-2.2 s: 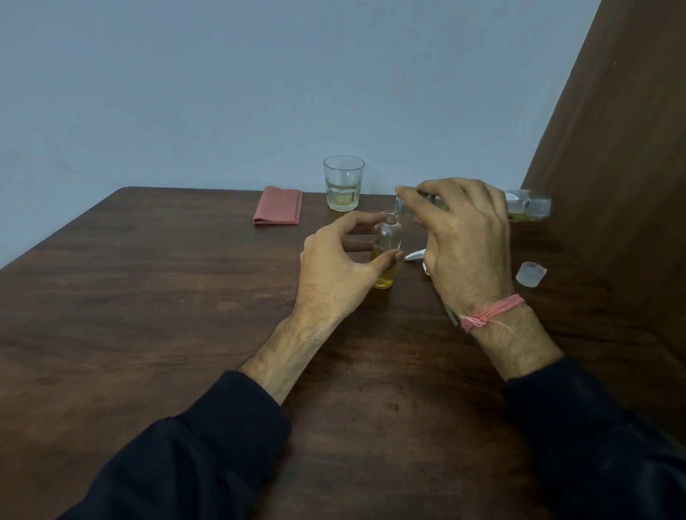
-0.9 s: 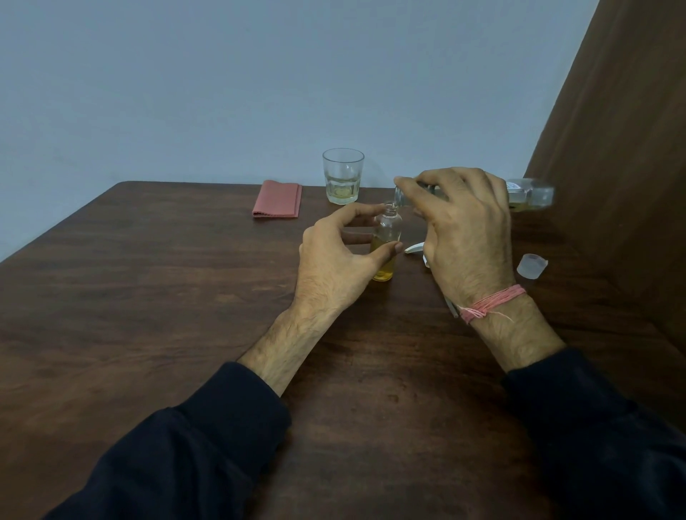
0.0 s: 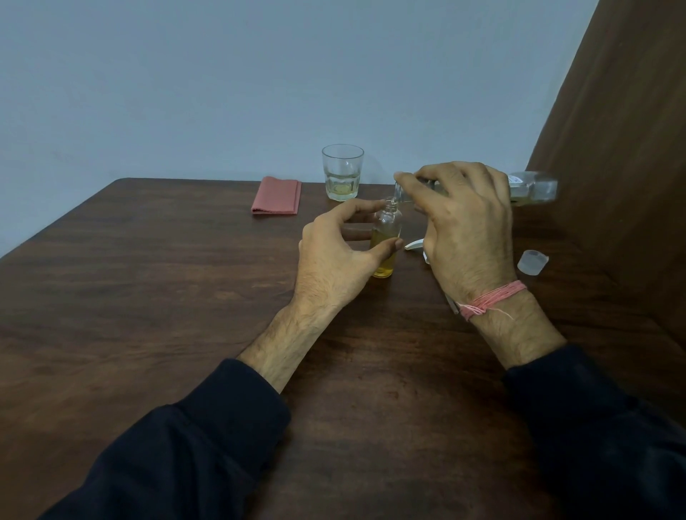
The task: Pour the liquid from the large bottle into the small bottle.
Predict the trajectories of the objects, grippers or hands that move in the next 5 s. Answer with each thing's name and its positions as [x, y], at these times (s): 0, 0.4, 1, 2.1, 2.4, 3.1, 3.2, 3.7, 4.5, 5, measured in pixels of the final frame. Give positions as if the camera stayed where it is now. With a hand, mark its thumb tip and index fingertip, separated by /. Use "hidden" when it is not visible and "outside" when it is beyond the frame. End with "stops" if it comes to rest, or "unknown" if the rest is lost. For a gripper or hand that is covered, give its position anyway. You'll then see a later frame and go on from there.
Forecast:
large Listerine bottle: [494, 189] [494, 188] [494, 187] [495, 186] [494, 186] [494, 186] [493, 187] [494, 186] [473, 200] [485, 219]
right hand: [441, 210]/[415, 167] [438, 211]/[416, 166] [439, 210]/[416, 167] [439, 210]/[416, 166] [437, 209]/[415, 165] [439, 213]/[416, 167] [440, 212]/[415, 167] [437, 212]/[415, 166] [453, 194]/[458, 155] [493, 189]/[498, 154]

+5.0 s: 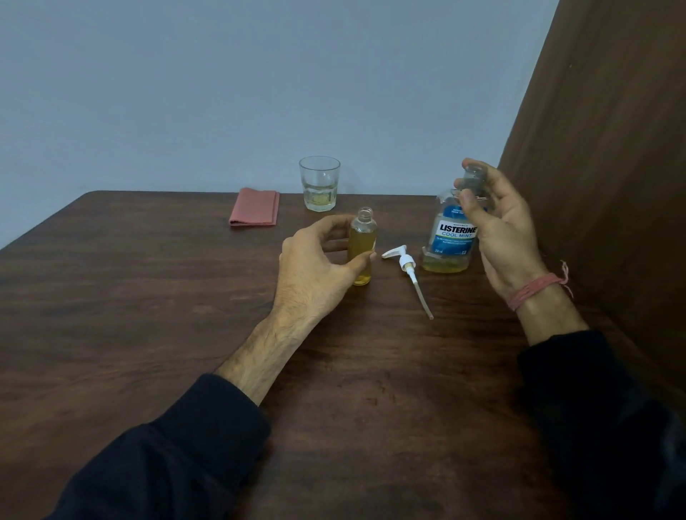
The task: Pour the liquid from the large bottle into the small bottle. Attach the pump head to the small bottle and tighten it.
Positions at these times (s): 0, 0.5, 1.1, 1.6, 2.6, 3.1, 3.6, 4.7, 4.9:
white pump head with tube: [406, 263] [406, 263] [406, 263] [403, 267] [450, 154] [445, 160] [389, 210] [375, 207] [376, 209]
left hand: [377, 254]/[355, 219] [374, 255]/[352, 221] [373, 258]/[355, 223] [373, 262]/[356, 227] [382, 269]/[367, 223] [384, 267]/[368, 218] [387, 268]/[372, 216] [385, 265]/[364, 219] [385, 267]/[367, 218]
right hand: [461, 199]/[464, 167] [486, 175]/[500, 151] [385, 244]/[388, 246] [385, 267]/[393, 254] [431, 168]/[471, 132] [424, 174]/[451, 133] [380, 220]/[384, 176] [378, 221]/[382, 207] [387, 219]/[381, 206]

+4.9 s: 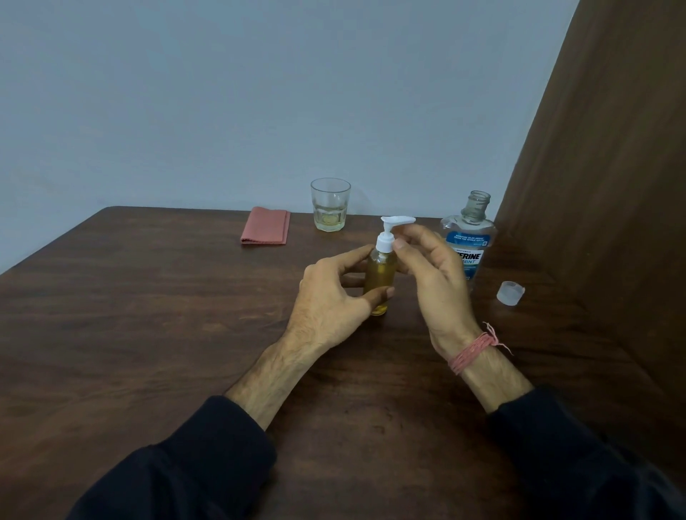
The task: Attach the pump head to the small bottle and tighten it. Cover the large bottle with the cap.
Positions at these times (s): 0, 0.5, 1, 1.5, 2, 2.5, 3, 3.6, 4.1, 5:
large Listerine bottle: [467, 247] [467, 247] [467, 247] [467, 247] [467, 247] [467, 247] [467, 247] [467, 247] [472, 249] [462, 266]
small clear bottle: [378, 281] [381, 282] [385, 284] [383, 287] [383, 288] [384, 286] [370, 268] [371, 260] stops
white pump head with tube: [387, 235] [388, 234] [393, 234] [392, 237] [392, 237] [393, 235] [375, 224] [376, 216] stops
translucent plastic cap: [510, 293] [510, 293] [510, 293] [510, 293] [510, 293] [510, 293] [510, 293] [510, 293] [518, 231] [481, 207]
left hand: [393, 290]/[377, 241] [393, 292]/[383, 245] [398, 292]/[393, 251] [398, 284]/[384, 251] [399, 283]/[380, 250] [396, 282]/[380, 247] [382, 280]/[359, 245] [409, 271]/[373, 236] [463, 275]/[429, 228] [446, 284]/[431, 271]
right hand: [397, 243]/[391, 230] [388, 242]/[392, 229] [389, 244]/[386, 229] [385, 248]/[384, 241] [382, 249]/[386, 240] [380, 247]/[386, 236] [467, 215]/[469, 209] [494, 296]/[491, 277] [498, 230]/[521, 208] [481, 215]/[474, 190]

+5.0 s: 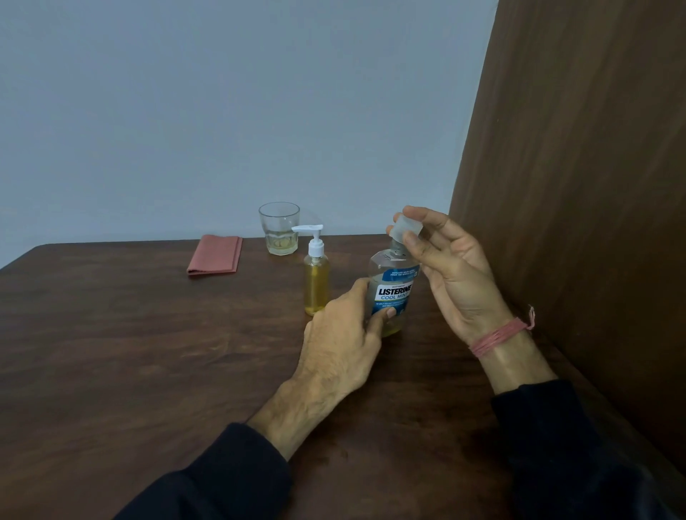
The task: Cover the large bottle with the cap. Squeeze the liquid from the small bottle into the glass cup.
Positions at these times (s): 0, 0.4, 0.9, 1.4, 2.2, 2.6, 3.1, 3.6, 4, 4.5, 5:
large Listerine bottle: [392, 287] [388, 286] [386, 286] [389, 287] [395, 280] [403, 270] stops
small clear bottle: [316, 284] [316, 284] [316, 284] [316, 284] [316, 284] [316, 284] [316, 284] [327, 289] [345, 307] [336, 295] [338, 304]
white pump head with tube: [315, 241] [315, 241] [315, 241] [315, 241] [315, 241] [315, 241] [315, 241] [327, 246] [347, 262] [338, 250] [340, 259]
clear glass cup: [280, 228] [280, 228] [280, 228] [280, 228] [280, 228] [280, 228] [280, 228] [280, 228] [280, 228] [280, 228] [291, 253]
left hand: [389, 303]/[374, 291] [387, 304]/[371, 281] [385, 301]/[371, 282] [388, 305]/[375, 281] [393, 298]/[379, 272] [399, 297]/[387, 265] [340, 298]/[303, 272] [332, 306]/[326, 277] [323, 329]/[326, 277] [297, 243]/[252, 216] [309, 269]/[289, 245]
right hand: [409, 236]/[404, 211] [394, 238]/[401, 216] [434, 220]/[415, 218] [405, 237]/[398, 222] [403, 237]/[408, 220] [416, 232]/[429, 207] [359, 264]/[363, 241] [332, 294]/[349, 232] [325, 299]/[352, 245] [315, 305]/[346, 234] [317, 306]/[347, 247]

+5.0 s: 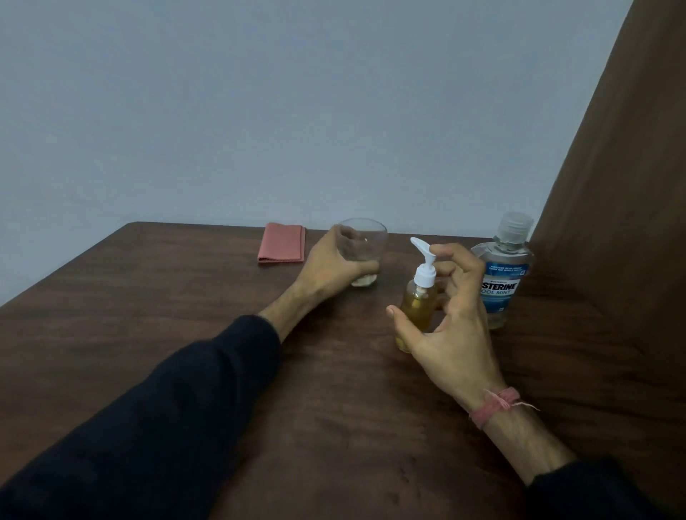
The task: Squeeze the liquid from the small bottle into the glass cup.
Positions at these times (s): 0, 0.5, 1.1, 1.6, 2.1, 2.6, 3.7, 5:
small clear bottle: [416, 315] [416, 355] [416, 355] [416, 352] [413, 353] [420, 349] [423, 347] [418, 317]
white pump head with tube: [424, 266] [415, 289] [408, 292] [407, 293] [402, 295] [407, 294] [419, 289] [423, 271]
clear glass cup: [361, 251] [361, 300] [361, 303] [356, 296] [362, 305] [357, 297] [372, 304] [351, 298]
left hand: [379, 270]/[358, 241] [382, 335]/[355, 280] [383, 328]/[356, 278] [377, 325]/[347, 272] [376, 333]/[357, 276] [369, 329]/[350, 275] [378, 341]/[362, 279] [382, 329]/[333, 258]
right hand: [390, 314]/[435, 253] [392, 334]/[418, 272] [387, 329]/[405, 275] [386, 327]/[399, 280] [384, 328]/[390, 279] [389, 324]/[397, 281] [399, 325]/[414, 271] [412, 284]/[426, 243]

